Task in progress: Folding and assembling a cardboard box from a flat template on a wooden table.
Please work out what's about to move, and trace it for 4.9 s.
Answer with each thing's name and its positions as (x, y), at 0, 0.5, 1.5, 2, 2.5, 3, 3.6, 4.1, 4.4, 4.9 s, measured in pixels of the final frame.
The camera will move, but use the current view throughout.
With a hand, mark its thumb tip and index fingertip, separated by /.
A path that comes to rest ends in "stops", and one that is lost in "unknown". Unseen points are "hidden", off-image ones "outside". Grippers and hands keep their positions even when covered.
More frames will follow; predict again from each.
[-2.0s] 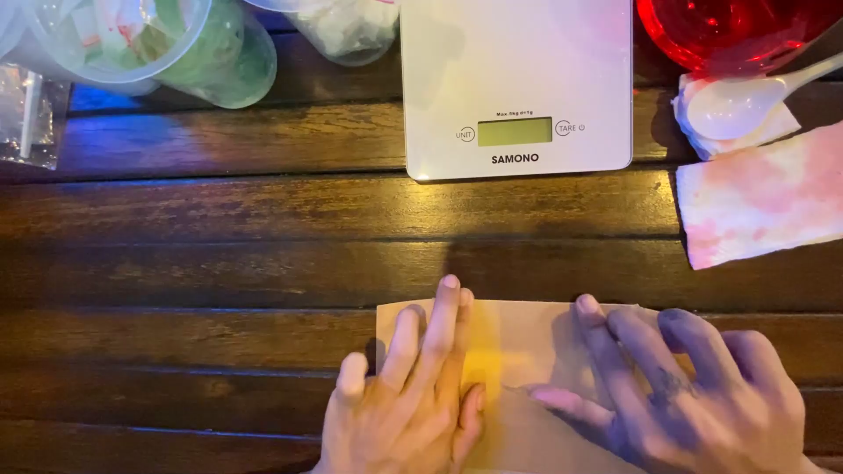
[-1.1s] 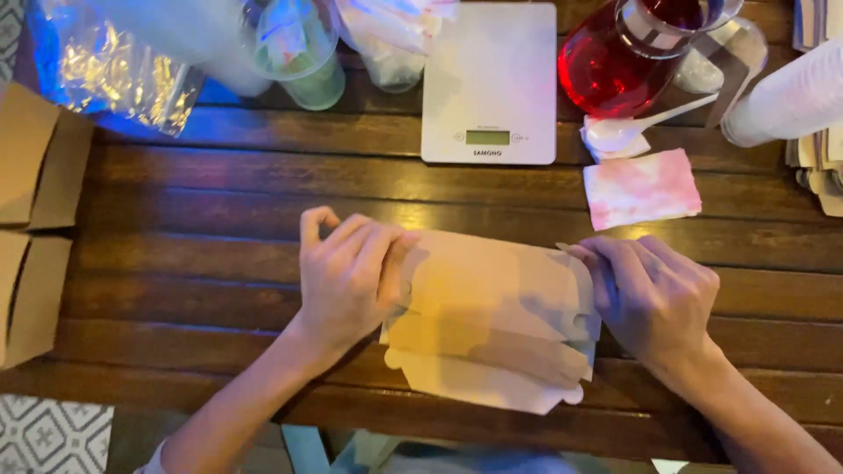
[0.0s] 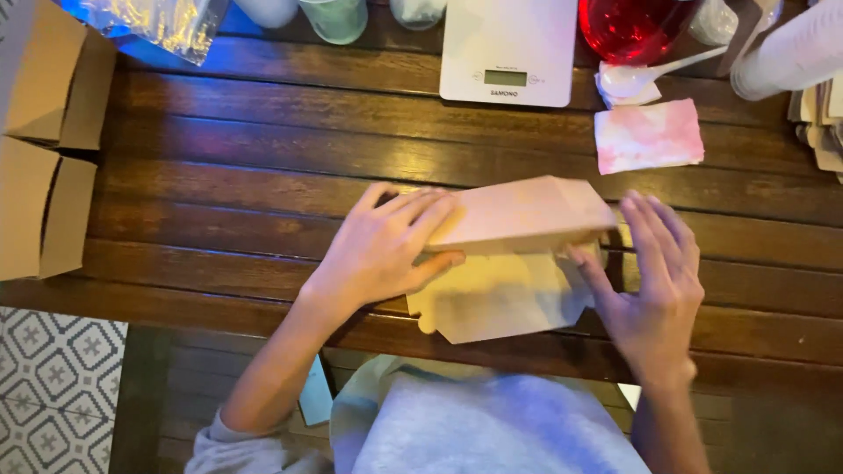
brown cardboard box template: (507, 258) (478, 236) (479, 238) (460, 236) (458, 230) (461, 223) (459, 225) stops
left hand: (463, 255)/(454, 205) (374, 244)/(362, 227) (386, 285)/(396, 265) (389, 276)/(379, 252) (501, 336)/(500, 308) (488, 300)/(498, 298) (496, 277)/(505, 272) (504, 281)/(502, 284) (514, 284)/(513, 286) (510, 276)/(513, 286)
right hand: (575, 249)/(625, 202) (492, 324)/(500, 269) (555, 308)/(556, 269) (562, 351)/(555, 306) (568, 336)/(555, 312) (574, 317)/(567, 309) (568, 319)/(562, 311) (571, 306)/(556, 299) (548, 305)/(555, 304) (544, 305)/(549, 289)

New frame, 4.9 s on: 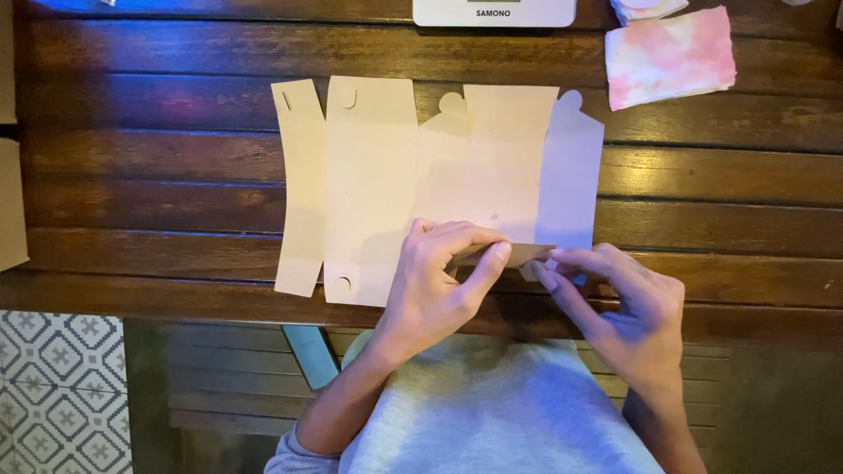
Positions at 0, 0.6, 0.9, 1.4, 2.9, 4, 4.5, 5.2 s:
brown cardboard box template: (437, 188) (436, 186) (436, 186) (434, 187) (437, 197) (438, 201) (439, 195) (428, 229)
left hand: (505, 246)/(510, 256) (511, 249)/(514, 258) (510, 249)/(512, 260) (513, 252)/(517, 261) (530, 263)/(535, 265) (530, 274)/(535, 280) (528, 275)/(533, 279) (457, 279)/(396, 185)
right hand: (546, 275)/(551, 257) (542, 277)/(572, 265) (541, 278)/(576, 267) (544, 280)/(574, 267) (537, 298)/(554, 282) (526, 297)/(545, 282) (525, 290)/(555, 290) (480, 445)/(472, 368)

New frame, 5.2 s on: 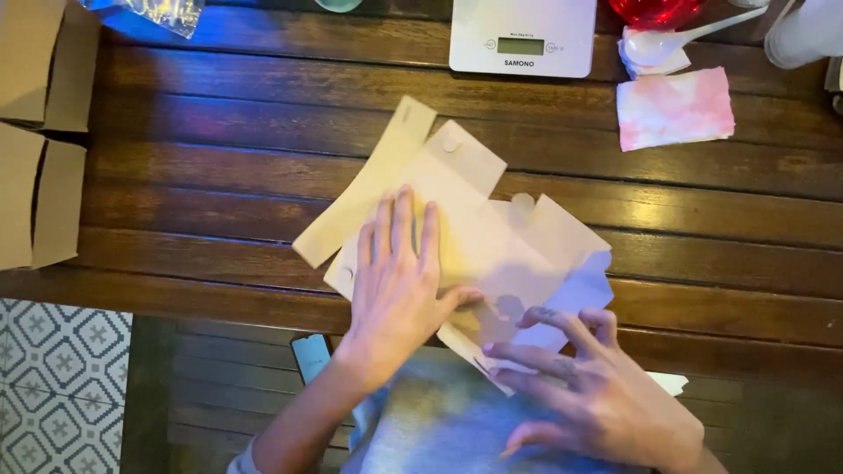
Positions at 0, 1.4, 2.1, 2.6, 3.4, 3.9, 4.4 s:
brown cardboard box template: (456, 244) (565, 226) (537, 204) (542, 200) (548, 201) (553, 213) (560, 209)
left hand: (477, 294)/(428, 203) (492, 224)/(537, 223) (448, 298)/(434, 293) (461, 266)/(454, 266) (426, 280)/(441, 276) (462, 318)/(456, 282) (475, 281)/(454, 294)
right hand: (499, 451)/(494, 374) (488, 340)/(485, 295) (501, 302)/(487, 298) (520, 287)/(514, 277) (533, 276)/(517, 277) (526, 285)/(524, 269) (526, 273)/(522, 259)

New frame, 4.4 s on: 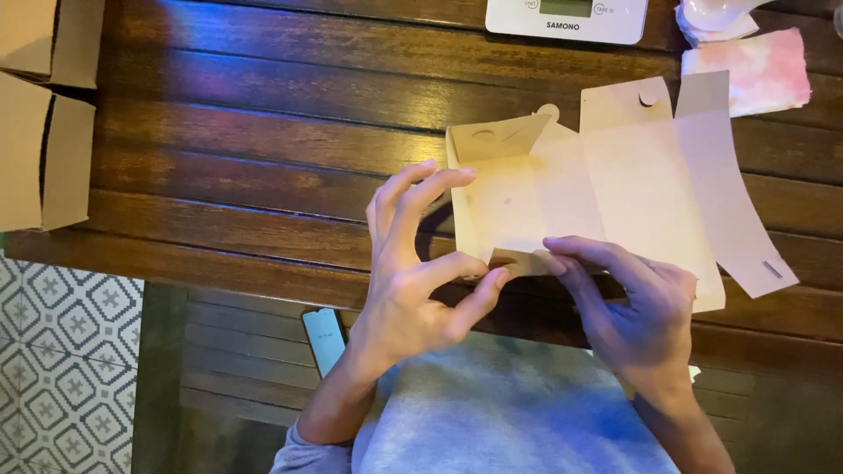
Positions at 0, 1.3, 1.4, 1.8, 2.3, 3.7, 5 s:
brown cardboard box template: (606, 191) (615, 188) (613, 186) (611, 191) (612, 192) (589, 204) (462, 238)
left hand: (508, 266)/(483, 278) (526, 258)/(503, 265) (526, 256)/(504, 260) (515, 276)/(487, 232) (520, 265)/(497, 224) (496, 304)/(478, 192) (454, 419)/(462, 388)
right hand: (559, 259)/(556, 244) (557, 253)/(544, 247) (555, 253)/(544, 249) (566, 252)/(544, 259) (552, 263)/(537, 248) (552, 304)/(546, 274) (575, 295)/(564, 293)

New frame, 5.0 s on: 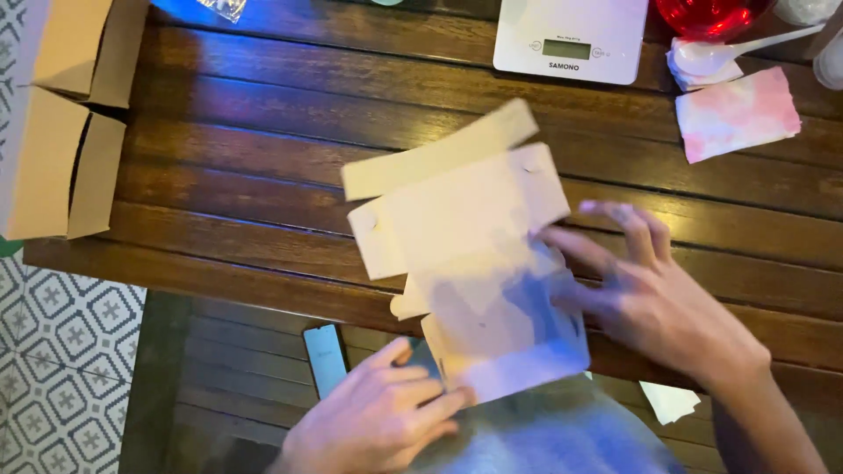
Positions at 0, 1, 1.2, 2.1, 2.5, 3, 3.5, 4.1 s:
brown cardboard box template: (468, 253) (488, 167) (488, 162) (481, 193) (479, 181) (495, 137) (497, 142) (501, 149)
left hand: (457, 428)/(465, 398) (498, 282)/(483, 225) (481, 259)/(486, 237) (482, 297)/(468, 277) (505, 250)/(503, 237) (536, 234)/(530, 230) (552, 229)/(544, 200) (563, 229)/(550, 198)
right hand: (574, 309)/(564, 307) (576, 238)/(571, 231) (575, 234)/(573, 231) (617, 219)/(608, 234) (607, 229)/(603, 238) (573, 234)/(572, 229) (581, 228)/(579, 230) (584, 226)/(582, 233)

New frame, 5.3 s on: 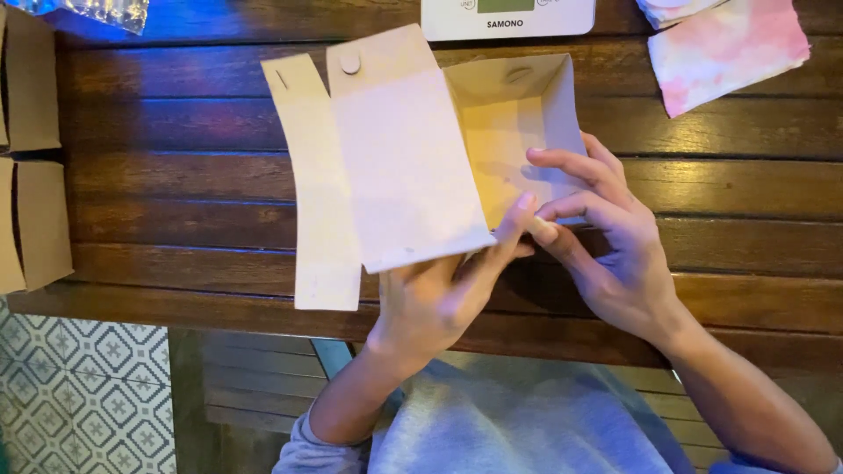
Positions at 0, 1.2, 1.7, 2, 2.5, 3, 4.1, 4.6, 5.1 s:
brown cardboard box template: (432, 165) (445, 178) (452, 191) (452, 190) (449, 188) (443, 178) (432, 227) (564, 207) (576, 173)
left hand: (528, 231)/(526, 201) (496, 255)/(491, 242) (455, 225)/(449, 215) (455, 221)/(450, 211) (489, 249)/(489, 243) (488, 249)/(491, 245) (402, 295)/(412, 289) (459, 216)/(443, 227) (488, 127)/(455, 142)
right hand: (539, 224)/(540, 225) (552, 219)/(558, 214) (550, 219)/(558, 216) (548, 217)/(558, 220) (542, 227)/(546, 214) (526, 240)/(524, 238) (543, 433)/(517, 318) (496, 387)/(497, 332) (499, 305)/(474, 287)

